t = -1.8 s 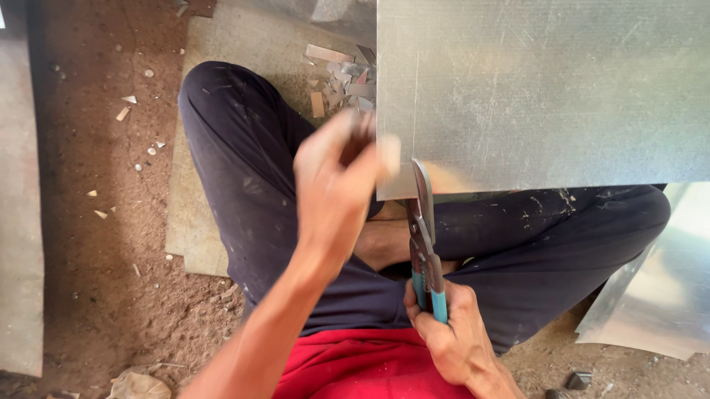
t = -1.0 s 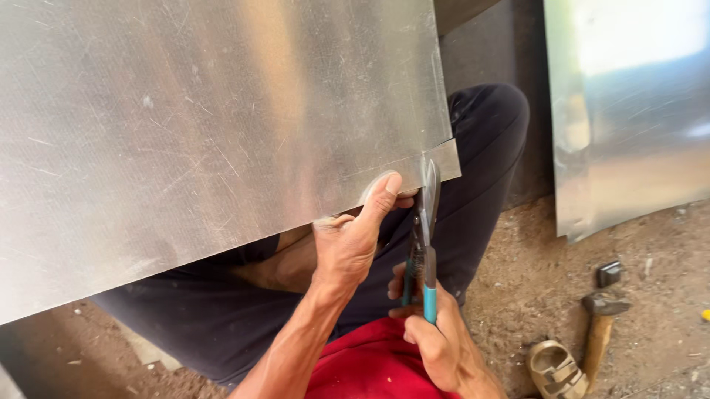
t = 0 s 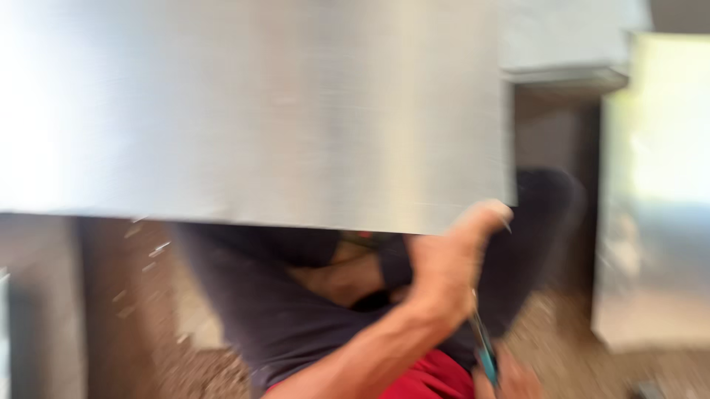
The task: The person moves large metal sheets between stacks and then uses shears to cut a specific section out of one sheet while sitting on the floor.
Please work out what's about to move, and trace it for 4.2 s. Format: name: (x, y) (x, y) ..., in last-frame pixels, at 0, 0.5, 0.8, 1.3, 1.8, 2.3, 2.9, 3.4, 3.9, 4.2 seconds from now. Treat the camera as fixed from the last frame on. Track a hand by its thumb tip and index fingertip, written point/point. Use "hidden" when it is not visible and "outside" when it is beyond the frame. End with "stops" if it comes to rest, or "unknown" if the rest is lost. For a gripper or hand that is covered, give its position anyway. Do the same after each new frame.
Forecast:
metal shears with teal handles: (478, 327) (504, 346) (504, 346) (504, 346) (504, 346) (413, 340) (302, 281) (150, 221) (162, 232) (344, 263)
shiny scratched metal sheet: (255, 111) (270, 79) (484, 120) (666, 243) (644, 213) stops
metal sheet with a row of white stains: (571, 33) (571, 33) (571, 33) (571, 33) (308, 40) (297, 71) (287, 82) (287, 93) (283, 101) (297, 119)
left hand: (508, 205)/(482, 183) (177, 161)/(172, 146) (400, 205)/(394, 210) (636, 267)/(639, 257) (163, 93)/(135, 73) (151, 198)/(160, 200) (240, 224)/(251, 219) (241, 220)/(250, 215) (208, 159)/(225, 186) (314, 198)/(322, 231)
right hand: (484, 341)/(494, 317) (415, 189)/(402, 195) (587, 311)/(583, 304) (611, 333)/(620, 324) (481, 367)/(493, 326) (478, 346)/(469, 327) (410, 346)/(405, 318) (363, 327)/(339, 283) (365, 315)/(357, 287) (445, 365)/(427, 317)

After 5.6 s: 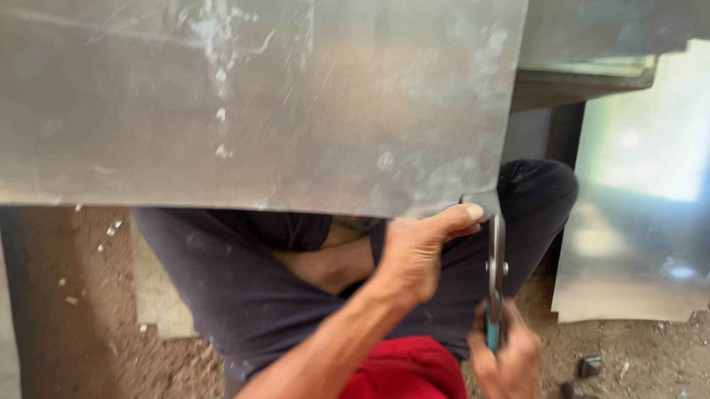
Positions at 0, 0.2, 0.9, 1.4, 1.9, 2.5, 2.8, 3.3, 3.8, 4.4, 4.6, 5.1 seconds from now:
metal shears with teal handles: (495, 283) (463, 271) (352, 244) (356, 236) (442, 283) (479, 277) (476, 277) (497, 302) (494, 274) (520, 273) (527, 273) (532, 269)
metal sheet with a row of white stains: (255, 105) (252, 88) (388, 83) (371, 77) (384, 106) (344, 127) (346, 131) (307, 103) (279, 96) (258, 79) (264, 76) (262, 64)
left hand: (469, 203)/(464, 199) (248, 179)/(255, 181) (296, 199)/(306, 192) (289, 188)/(297, 188) (354, 170)/(365, 202) (472, 225)/(471, 215) (475, 230)/(475, 220) (518, 211)/(504, 207) (488, 232)/(484, 214) (496, 186)/(490, 185) (520, 194)/(501, 175) (490, 193)/(475, 176)
right hand: (476, 322)/(476, 305) (462, 317)/(462, 302) (375, 323)/(347, 278) (379, 302)/(368, 289) (450, 331)/(426, 311) (454, 346)/(440, 297) (450, 333)/(440, 318) (472, 340)/(466, 329) (479, 326)/(471, 310) (483, 321)/(479, 302) (487, 319)/(481, 301) (488, 314)/(482, 294)

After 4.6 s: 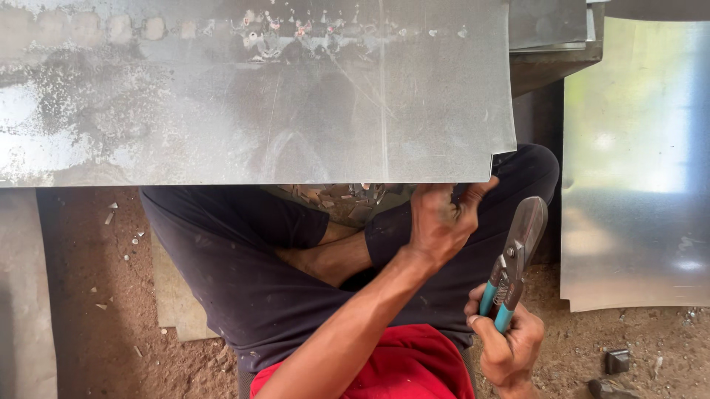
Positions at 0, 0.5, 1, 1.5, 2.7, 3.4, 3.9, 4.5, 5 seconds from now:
metal shears with teal handles: (513, 264) (515, 260) (509, 262) (360, 253) (407, 261) (456, 261) (474, 258) (457, 275) (348, 252)
metal sheet with a row of white stains: (255, 91) (257, 82) (234, 91) (304, 67) (331, 94) (318, 124) (307, 119) (249, 124) (344, 90)
left hand: (497, 186)/(479, 169) (473, 189)/(460, 174) outside (249, 202)/(257, 190) (281, 165)/(298, 200) (445, 195)/(447, 186) (435, 189)/(432, 181) (86, 181)/(94, 165) (264, 193)/(273, 187)
right hand: (480, 315)/(475, 297) (480, 309)/(474, 289) (469, 312)/(462, 300) (377, 325)/(356, 284) (423, 306)/(418, 296) (438, 316)/(426, 273) (482, 299)/(479, 288) (442, 320)/(437, 314) (348, 319)/(328, 290)

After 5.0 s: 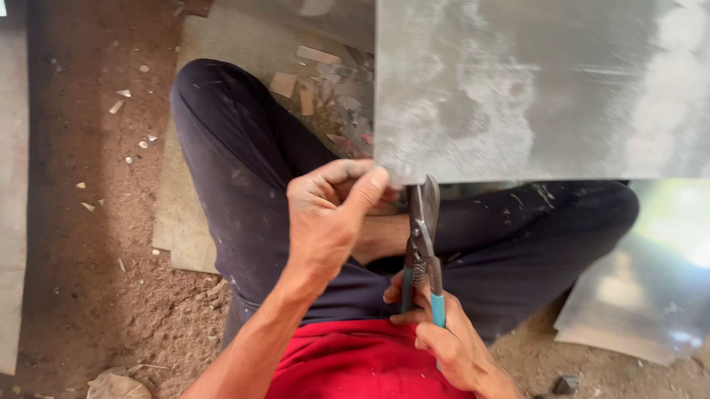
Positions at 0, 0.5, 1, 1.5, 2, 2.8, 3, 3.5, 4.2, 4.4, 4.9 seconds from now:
metal shears with teal handles: (423, 253) (414, 236) (488, 299) (516, 291) (518, 284) (446, 298) (446, 298) (446, 298) (446, 298) (451, 309) (429, 262)
metal sheet with a row of white stains: (544, 89) (511, 81) (533, 109) (460, 108) (480, 109) (409, 21) (456, 13) outside (687, 257) stops
metal sheet with faint cloudy smudges: outside outside outside outside outside outside outside outside outside (544, 4) (512, 4)
left hand: (382, 176)/(389, 171) (374, 169)/(380, 164) (458, 163)/(442, 203) (557, 241)/(555, 230) (572, 247)/(562, 234) (388, 183)/(391, 165) (339, 134)/(330, 110) (685, 255)/(687, 235) outside (286, 57)/outside (346, 163)/(355, 159)
right hand: (424, 333)/(394, 288) (412, 302)/(399, 289) (496, 354)/(469, 328) (502, 354)/(489, 302) (504, 334)/(499, 319) (545, 250)/(509, 228) (543, 242)/(528, 256) (602, 371)/(602, 362) (469, 356)/(490, 320) (474, 363)/(493, 332) (444, 307)/(431, 288)

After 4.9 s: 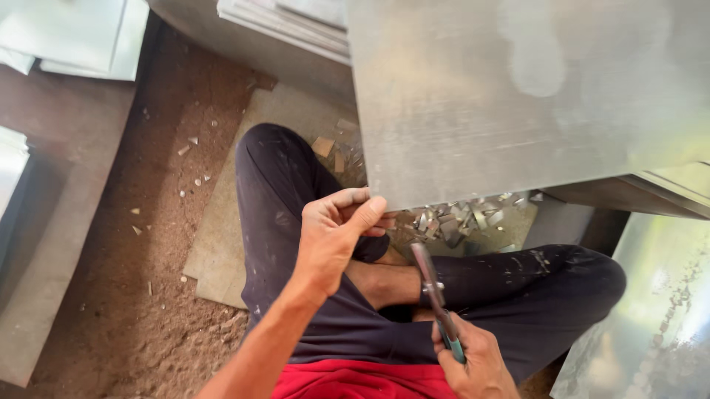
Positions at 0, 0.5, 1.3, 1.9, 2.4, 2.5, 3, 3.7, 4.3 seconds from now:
metal shears with teal handles: (437, 305) (432, 263) (448, 285) (528, 341) (522, 341) (523, 350) (536, 356) (438, 284) (438, 279)
metal sheet with faint cloudy smudges: (527, 94) (507, 112) (519, 133) (433, 148) (440, 154) (431, 144) (422, 128) (551, 154) (541, 160)
left hand: (380, 197)/(387, 196) (385, 196)/(391, 192) (400, 140)/(388, 185) (562, 286)/(557, 280) (567, 289)/(560, 280) (570, 282)/(554, 273) (445, 206)/(449, 203) (415, 209)/(417, 204) (424, 169)/(420, 183)
right hand: (447, 351)/(436, 331) (444, 338)/(414, 283) (468, 347)/(457, 330) (500, 396)/(486, 344) (499, 384)/(491, 372) (511, 393)/(514, 381) (511, 398)/(504, 392) (433, 361)/(418, 312) (429, 332)/(424, 322)

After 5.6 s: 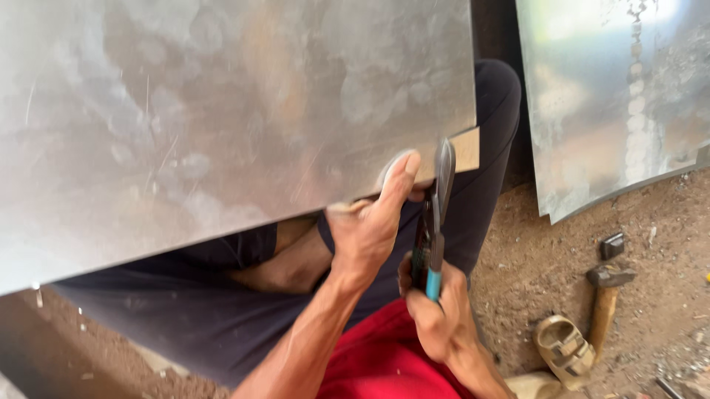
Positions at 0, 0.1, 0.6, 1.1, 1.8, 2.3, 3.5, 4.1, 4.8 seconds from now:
metal shears with teal handles: (434, 222) (432, 214) (465, 231) (409, 254) (262, 269) (270, 262) (426, 249) (424, 249) (273, 271)
metal sheet with faint cloudy smudges: (233, 116) (225, 115) (148, 156) (190, 108) (94, 143) (125, 132) (196, 157) (107, 179) (161, 114)
left hand: (410, 166)/(407, 152) (408, 166)/(406, 153) (362, 214)/(350, 187) (154, 215)/(180, 220) (108, 285)/(122, 267) (52, 199)/(96, 239) (373, 209)/(374, 195) (160, 242)/(172, 231) (153, 249)/(160, 240)
right hand: (412, 288)/(403, 276) (419, 276)/(412, 269) (458, 294)/(453, 285) (413, 311)/(401, 304) (284, 342)/(271, 306) (294, 328)/(302, 324) (428, 307)/(426, 300) (432, 304)/(432, 300) (289, 353)/(281, 313)

